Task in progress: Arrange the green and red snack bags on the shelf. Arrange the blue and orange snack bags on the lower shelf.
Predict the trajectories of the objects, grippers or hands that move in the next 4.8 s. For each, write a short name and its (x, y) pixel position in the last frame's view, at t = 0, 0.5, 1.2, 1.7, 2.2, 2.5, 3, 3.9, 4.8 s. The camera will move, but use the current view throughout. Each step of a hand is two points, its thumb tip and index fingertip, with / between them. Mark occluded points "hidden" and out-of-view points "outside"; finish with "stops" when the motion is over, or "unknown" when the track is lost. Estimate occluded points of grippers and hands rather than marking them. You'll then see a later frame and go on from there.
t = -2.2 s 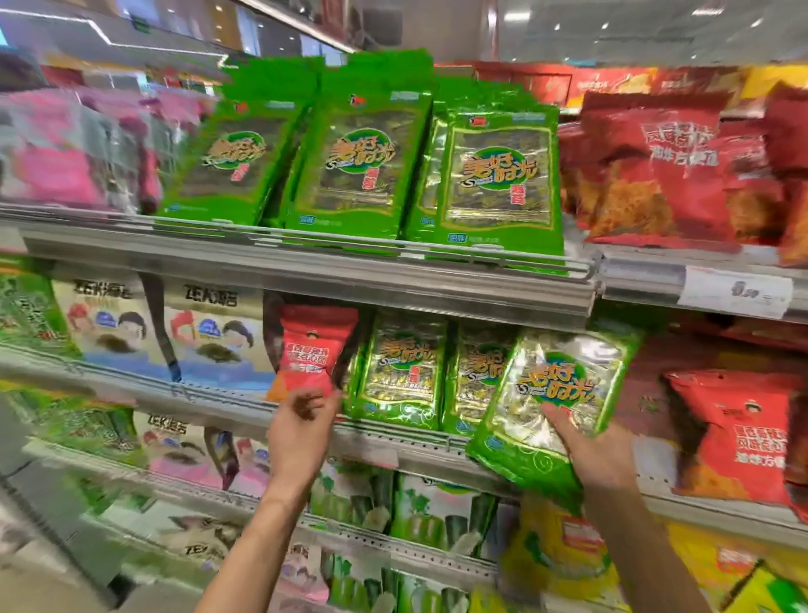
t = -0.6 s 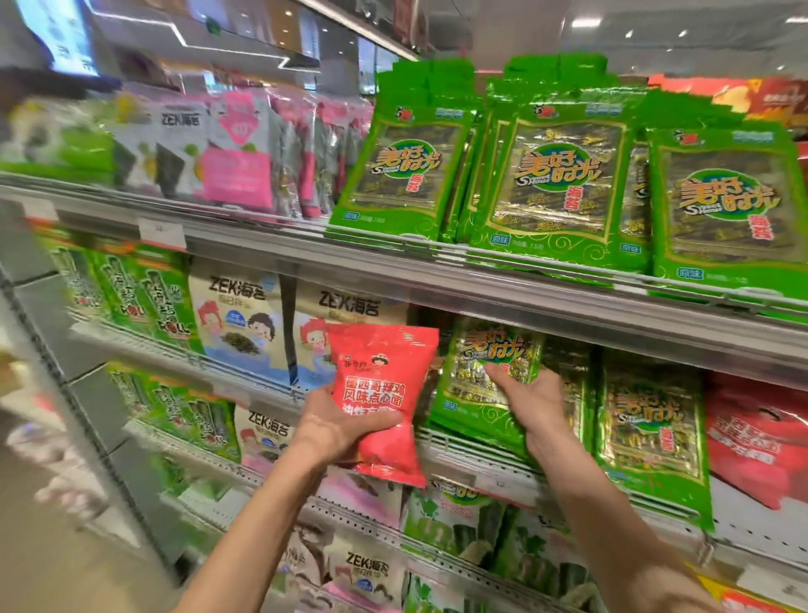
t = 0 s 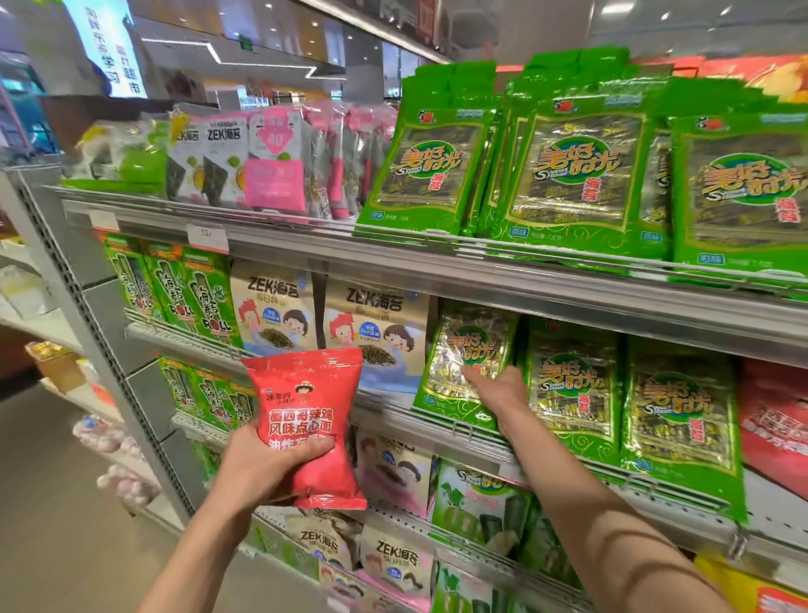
green seaweed pack: (466, 360) (485, 371) (485, 371) (485, 371) (485, 371) hidden hidden hidden hidden
red noodle snack bag: (307, 426) (434, 407) outside outside outside outside hidden hidden hidden
left hand: (332, 450)/(312, 431) (452, 435)/(431, 410) outside outside outside outside unknown
right hand: (461, 364)/(495, 372) (570, 399)/(576, 403) outside outside outside outside unknown

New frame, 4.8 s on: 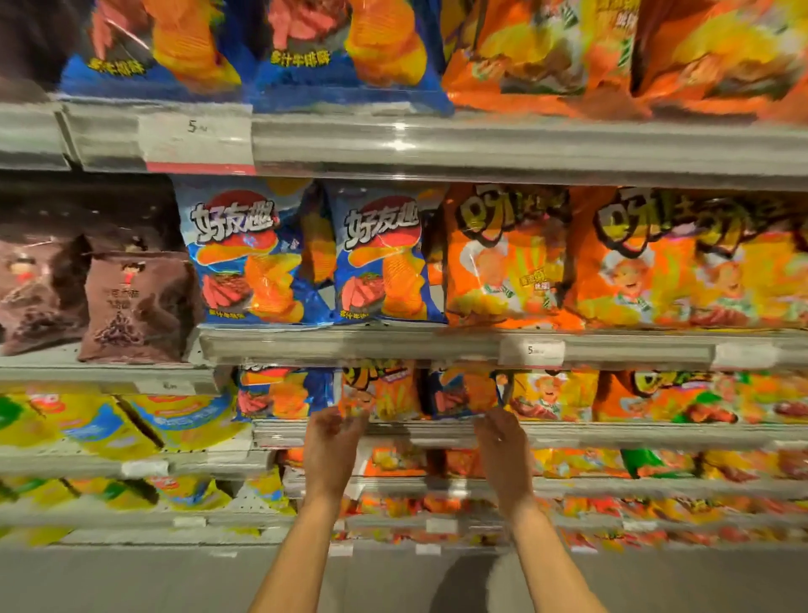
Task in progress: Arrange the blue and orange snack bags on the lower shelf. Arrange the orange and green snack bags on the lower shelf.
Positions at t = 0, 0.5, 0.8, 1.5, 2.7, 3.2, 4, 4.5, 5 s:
orange potato stick bag: (379, 389) (384, 394) (385, 395) (378, 395) (468, 391) (441, 391) (466, 395) stops
blue chip bag: (462, 392) (452, 396) (454, 397) (453, 393) (572, 433) (505, 434) (371, 393) stops
left hand: (366, 412)/(353, 421) (391, 393)/(372, 372) (389, 402)/(367, 373) (389, 387)/(352, 368) (460, 378)/(467, 375) (460, 405)/(446, 399) (319, 454)/(323, 424) (331, 460)/(322, 432) (458, 442)/(461, 443)
right hand: (476, 422)/(479, 415) (452, 384)/(454, 368) (448, 395)/(457, 382) (448, 376)/(463, 364) (568, 460)/(585, 434) (498, 458)/(517, 432) (369, 387)/(394, 363) (366, 395)/(408, 366) (515, 428)/(519, 418)

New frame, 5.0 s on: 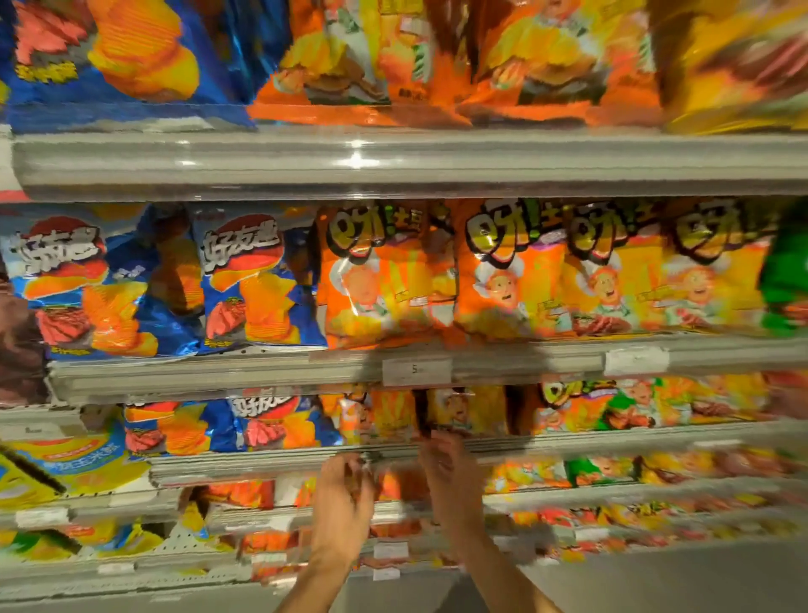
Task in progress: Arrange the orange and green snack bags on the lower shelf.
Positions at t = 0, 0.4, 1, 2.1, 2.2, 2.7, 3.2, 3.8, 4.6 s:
yellow potato stick bag: (467, 411) (467, 411) (477, 409) (537, 405) (552, 404) (565, 401) (573, 405) stops
orange potato stick bag: (568, 404) (568, 404) (551, 405) (655, 426) (667, 437) (676, 476) (540, 472) (470, 411) (455, 411)
left hand: (360, 468)/(363, 470) (472, 440)/(451, 425) (490, 411)/(455, 382) (554, 398)/(516, 406) (569, 400)/(532, 409) (595, 413)/(520, 379) (466, 447)/(467, 429) (399, 482)/(393, 431) (429, 468)/(407, 438)
right hand: (421, 449)/(425, 438) (580, 443)/(582, 440) (555, 412)/(565, 375) (653, 433)/(650, 412) (673, 451)/(668, 425) (705, 499)/(682, 465) (557, 497)/(560, 464) (465, 387)/(473, 390) (465, 419)/(485, 399)

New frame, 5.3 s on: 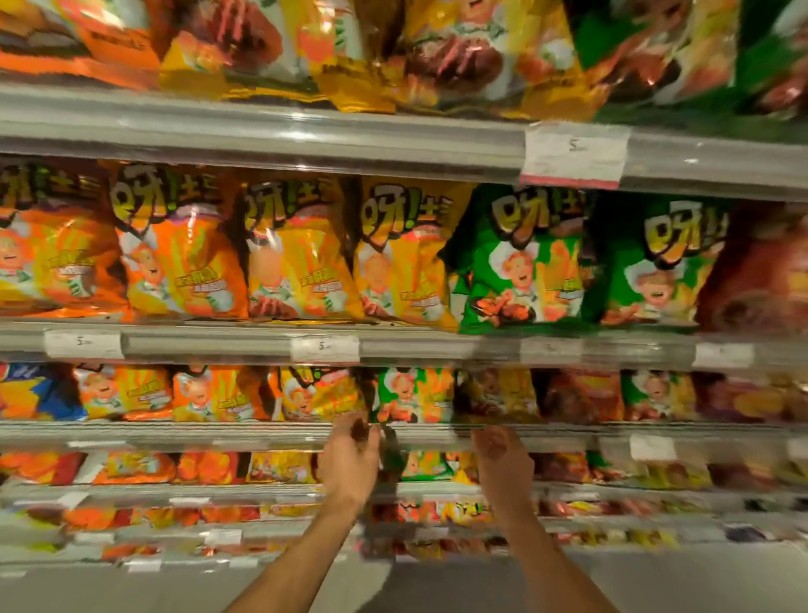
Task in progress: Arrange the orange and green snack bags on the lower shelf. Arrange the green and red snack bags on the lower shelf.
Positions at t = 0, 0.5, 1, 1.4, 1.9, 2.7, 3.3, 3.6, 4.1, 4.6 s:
green potato stick bag: (414, 394) (421, 396) (420, 397) (424, 394) (500, 393) (494, 391) (506, 396) stops
yellow potato stick bag: (500, 393) (488, 397) (486, 397) (503, 396) (588, 419) (567, 448) (435, 406) (408, 395) (403, 396) (412, 397)
left hand: (373, 426)/(368, 418) (429, 395)/(387, 383) (431, 396)/(395, 386) (425, 399)/(404, 376) (502, 389)/(473, 393) (499, 410)/(462, 389) (377, 457)/(371, 414) (374, 460)/(370, 411) (377, 458)/(369, 414) (453, 445)/(433, 424)
right hand: (472, 436)/(479, 438) (489, 389)/(515, 364) (480, 383)/(508, 369) (499, 383)/(533, 368) (581, 443)/(605, 415) (564, 481)/(578, 450) (429, 402)/(453, 383) (406, 383)/(438, 363) (396, 400)/(434, 393) (503, 422)/(510, 411)

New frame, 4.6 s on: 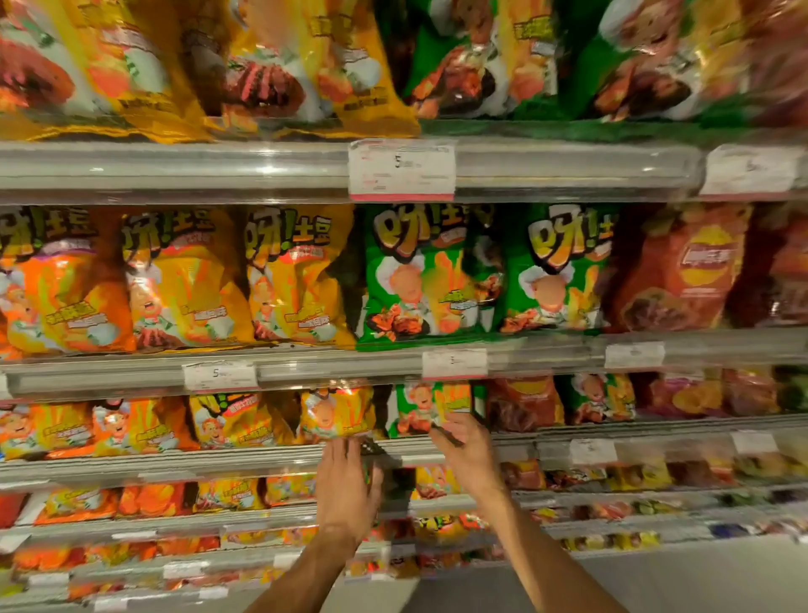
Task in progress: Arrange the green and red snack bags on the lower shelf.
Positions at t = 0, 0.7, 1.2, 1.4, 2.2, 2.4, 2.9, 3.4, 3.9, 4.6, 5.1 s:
red Lay's chip bag: (525, 403) (525, 403) (523, 404) (524, 405) (528, 400) (555, 399) (614, 395) (596, 397) (573, 400) (597, 399) (597, 399)
green potato stick bag: (601, 397) (601, 397) (588, 400) (587, 401) (632, 422) (657, 431) (741, 437) (723, 445) (673, 446) (515, 404) (498, 404)
left hand: (376, 463)/(359, 442) (535, 416)/(498, 409) (534, 404)/(501, 392) (531, 402)/(510, 388) (537, 388)/(505, 384) (566, 386)/(533, 374) (613, 408)/(605, 389) (606, 409)/(581, 391) (571, 419)/(551, 401) (478, 460)/(464, 423) (484, 461)/(468, 425)
right hand: (428, 435)/(438, 423) (622, 415)/(634, 410) (580, 401)/(600, 376) (578, 402)/(593, 377) (626, 431)/(623, 400) (660, 455)/(646, 410) (738, 472)/(735, 438) (723, 486)/(716, 450) (666, 486)/(672, 444) (508, 393)/(532, 404) (486, 407)/(514, 384)

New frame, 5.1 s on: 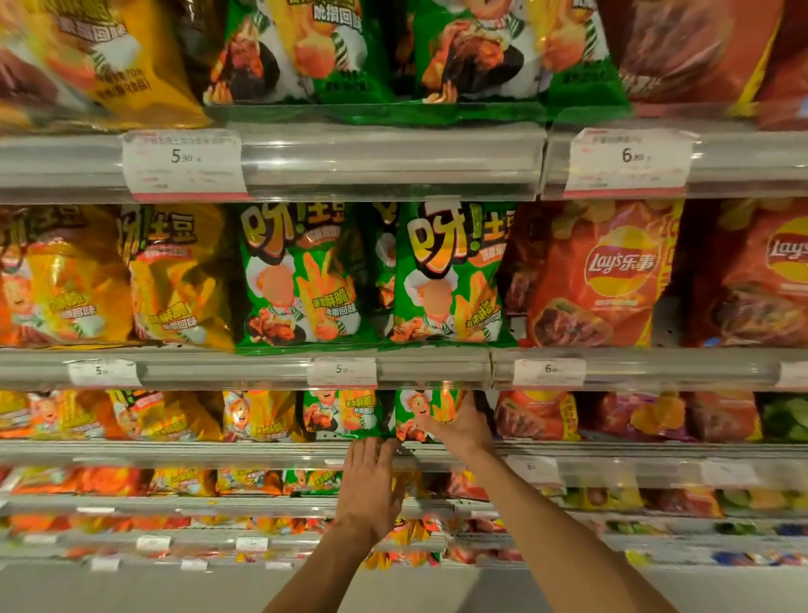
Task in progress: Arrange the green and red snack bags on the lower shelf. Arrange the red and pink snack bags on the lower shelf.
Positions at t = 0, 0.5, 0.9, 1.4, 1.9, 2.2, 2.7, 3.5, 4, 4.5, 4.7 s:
pink Lay's chip bag: (641, 415) (641, 415) (641, 415) (633, 415) (616, 416) (608, 415) (601, 412) (658, 411) (684, 418) stops
red Lay's chip bag: (723, 415) (723, 415) (723, 415) (714, 417) (701, 416) (706, 416) (746, 428) outside (718, 451) (618, 415) (608, 415)
left hand: (403, 473)/(394, 433) (476, 460)/(457, 436) (602, 443)/(594, 440) (643, 414)/(613, 398) (639, 419)/(624, 403) (639, 414)/(617, 398) (651, 417)/(618, 406) (744, 425)/(681, 404) (620, 447)/(622, 436) (582, 456)/(571, 424) (581, 456)/(573, 425)
right hand: (414, 416)/(459, 391) (521, 447)/(525, 435) (709, 454)/(714, 456) (728, 406)/(741, 393) (697, 418)/(698, 407) (702, 408)/(720, 395) (747, 427)/(764, 404) outside (728, 482)/(733, 439) (618, 404)/(629, 396) (606, 411)/(624, 396)

